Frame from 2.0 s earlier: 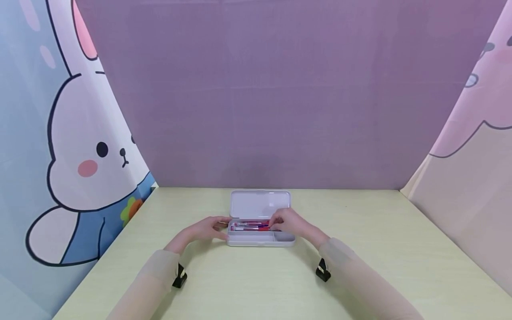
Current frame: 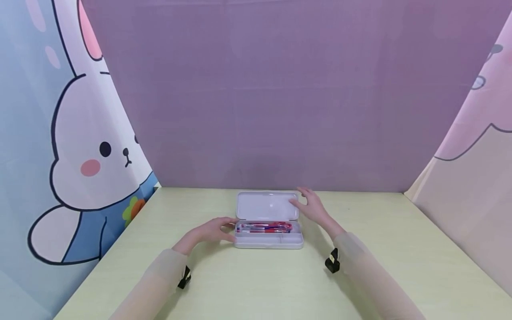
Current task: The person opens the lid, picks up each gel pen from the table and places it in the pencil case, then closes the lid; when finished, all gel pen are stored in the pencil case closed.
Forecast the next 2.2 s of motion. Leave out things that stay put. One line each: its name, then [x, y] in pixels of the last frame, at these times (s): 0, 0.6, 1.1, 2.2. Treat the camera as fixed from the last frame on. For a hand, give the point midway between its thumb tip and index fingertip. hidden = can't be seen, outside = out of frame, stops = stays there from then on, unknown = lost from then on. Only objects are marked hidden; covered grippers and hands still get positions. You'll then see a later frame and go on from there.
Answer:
right hand: [292, 195] [294, 198] [298, 208] unknown

